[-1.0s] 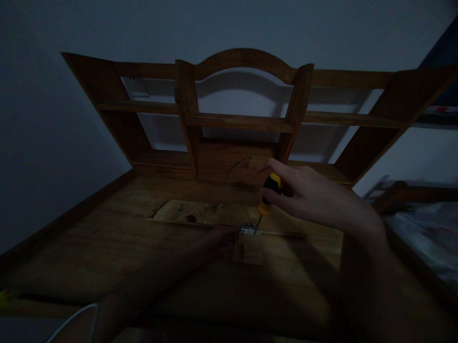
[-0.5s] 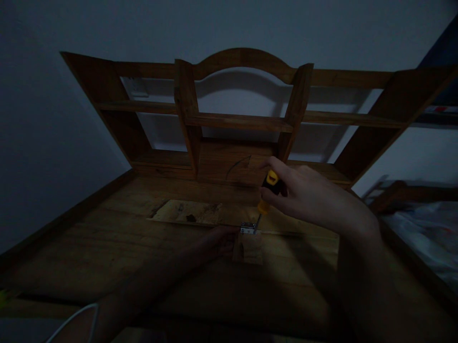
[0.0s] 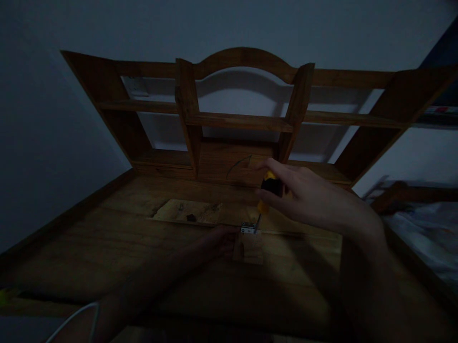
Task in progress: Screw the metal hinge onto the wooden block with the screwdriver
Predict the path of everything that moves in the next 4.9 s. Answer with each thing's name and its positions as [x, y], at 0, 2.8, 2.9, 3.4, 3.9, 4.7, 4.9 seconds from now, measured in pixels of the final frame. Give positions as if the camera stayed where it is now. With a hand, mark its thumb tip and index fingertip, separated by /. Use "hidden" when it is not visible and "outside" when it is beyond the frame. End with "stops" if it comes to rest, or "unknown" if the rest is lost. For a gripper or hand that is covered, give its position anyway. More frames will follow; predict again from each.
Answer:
right hand: [262, 192]/[259, 176] [267, 181]/[249, 161] [262, 181]/[252, 168] [264, 185]/[260, 175] [259, 186]/[256, 180] [255, 187]/[256, 178] [260, 189]/[253, 175]

